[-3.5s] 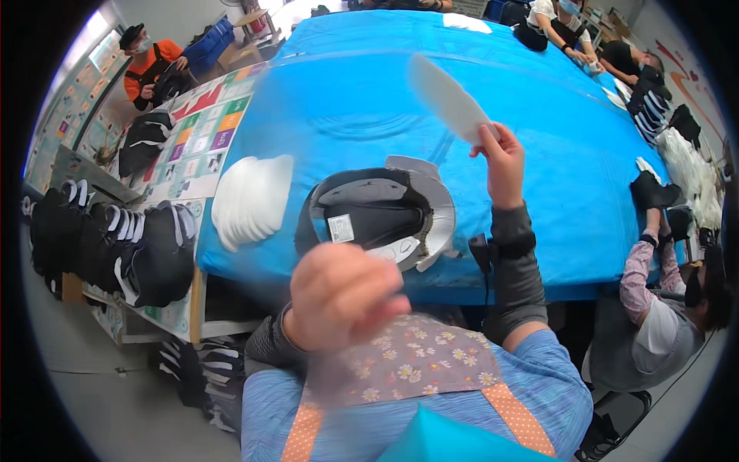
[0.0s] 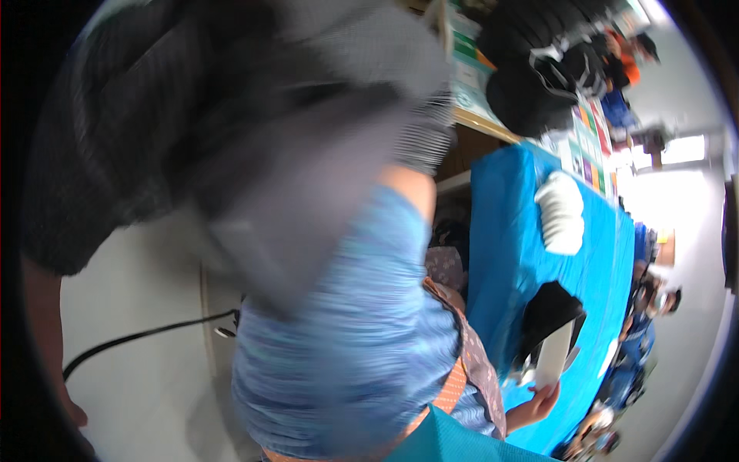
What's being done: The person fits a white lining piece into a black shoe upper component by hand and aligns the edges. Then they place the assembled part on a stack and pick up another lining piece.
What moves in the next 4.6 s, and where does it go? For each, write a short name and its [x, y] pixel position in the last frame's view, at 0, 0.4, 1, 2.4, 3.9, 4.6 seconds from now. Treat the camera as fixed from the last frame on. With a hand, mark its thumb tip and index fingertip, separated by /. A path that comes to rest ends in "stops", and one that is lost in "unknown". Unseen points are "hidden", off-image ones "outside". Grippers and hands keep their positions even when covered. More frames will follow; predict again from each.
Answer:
white lining piece: [553, 356] [559, 352] [543, 349] [531, 371] [568, 348] [570, 336]
right hand: [552, 387]/[558, 380] [558, 385]/[564, 379] [532, 381]/[542, 374] [525, 396]/[529, 392] [543, 373]/[554, 365] [544, 362]/[575, 358]

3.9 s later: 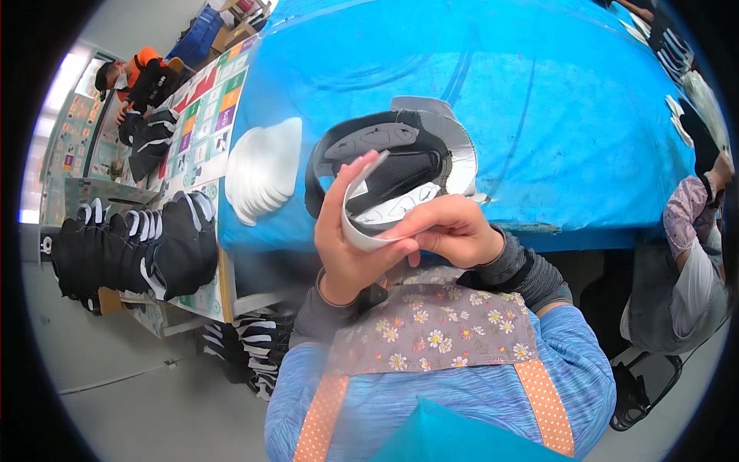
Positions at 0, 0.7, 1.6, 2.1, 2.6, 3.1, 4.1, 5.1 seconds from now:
black shoe upper: [390, 165] [390, 165] [396, 192] [395, 192] [394, 193] stops
white lining piece: [351, 225] [360, 173] [331, 201] [327, 200] stops
left hand: [421, 247]/[357, 156] [326, 192]/[288, 170] [302, 216]/[305, 174] [302, 217]/[303, 176] [299, 217]/[301, 179] [298, 220]/[298, 177] [307, 190]/[303, 185] [314, 172]/[310, 163]
right hand: [412, 241]/[391, 234] [417, 200]/[405, 130] [365, 217]/[355, 168] [361, 218]/[349, 174] [360, 217]/[349, 175] [360, 222]/[349, 172] [351, 221]/[334, 173] [352, 236]/[356, 227]

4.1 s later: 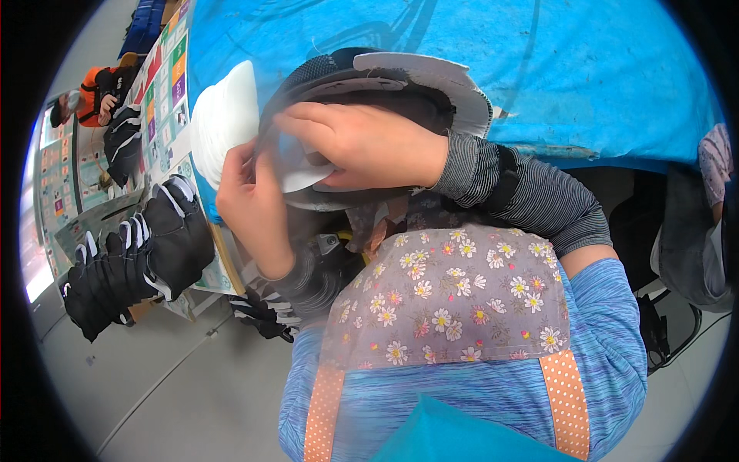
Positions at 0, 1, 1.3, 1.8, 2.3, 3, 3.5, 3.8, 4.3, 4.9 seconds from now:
black shoe upper: [372, 121] [371, 119] [371, 117] [371, 116] [370, 113] [399, 120] [396, 137] [399, 138] [402, 134] [411, 132]
white lining piece: [289, 164] [285, 158] [274, 145] [274, 146] [271, 143] hidden hidden hidden hidden hidden
left hand: [263, 149]/[259, 143] [265, 124]/[259, 115] [222, 169]/[249, 110] [238, 165]/[251, 117] [241, 161]/[250, 117] [280, 99]/[279, 88] [304, 82]/[296, 77] [313, 67]/[300, 66] [308, 87]/[290, 86] [329, 87]/[317, 75]
right hand: [326, 171]/[284, 122] [333, 187]/[334, 176] [334, 176]/[329, 169] [336, 187]/[305, 173] [341, 191]/[325, 179] [328, 35]/[327, 33] [353, 43]/[353, 36] [368, 49]/[364, 39] [384, 50]/[382, 38] [380, 43]/[377, 32]

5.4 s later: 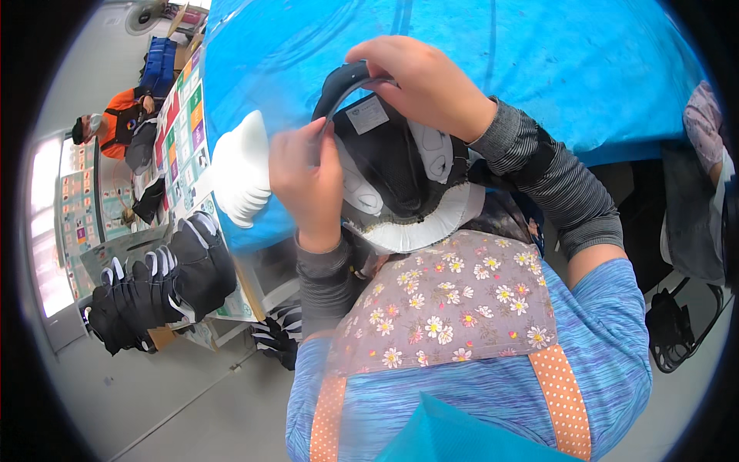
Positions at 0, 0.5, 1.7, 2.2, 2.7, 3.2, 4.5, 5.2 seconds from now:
left hand: [327, 129]/[320, 123] [330, 139]/[324, 132] [345, 156]/[341, 149] [351, 156]/[350, 148] [348, 155]/[346, 149] [345, 156]/[340, 150] [359, 178]/[307, 151] [338, 166]/[306, 140]
right hand: [370, 85]/[359, 64] [389, 105]/[385, 73] [408, 141]/[375, 105] [403, 146]/[363, 119] [411, 146]/[372, 120] [424, 127]/[396, 95] [502, 102]/[498, 108] [472, 98]/[467, 69]

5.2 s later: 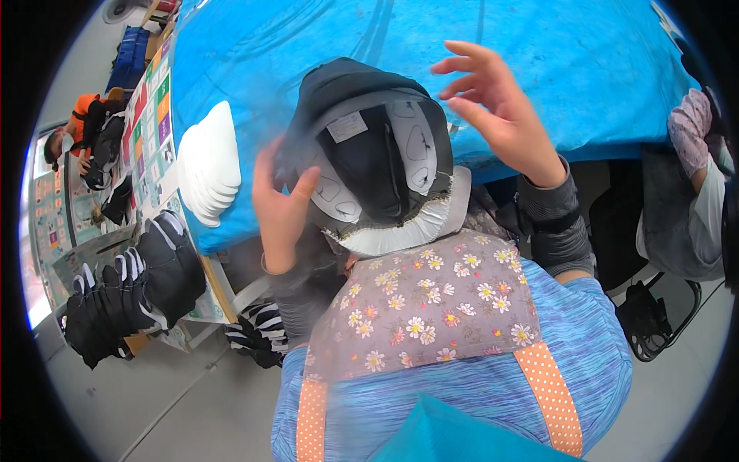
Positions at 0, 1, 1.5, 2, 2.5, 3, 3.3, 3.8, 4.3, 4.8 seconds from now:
black shoe upper: [372, 158] [377, 152] [378, 148] [384, 148] [373, 158] [382, 156] [383, 155] [385, 157] [380, 158] [343, 135]
left hand: [308, 163]/[274, 134] [301, 146]/[298, 129] [305, 91]/[300, 102] [316, 88]/[300, 81] [301, 100]/[296, 101] [317, 96]/[306, 90] [314, 102]/[309, 92] [330, 83]/[325, 70] [313, 112]/[308, 115] [279, 105]/[284, 117]
right hand: [455, 94]/[452, 63] [409, 93]/[417, 82] [385, 55]/[401, 58] [394, 59]/[412, 63] [399, 83]/[406, 86] [393, 74]/[403, 69] [387, 68]/[396, 64] [385, 70]/[391, 72] [414, 93]/[424, 98] [367, 89]/[396, 86]

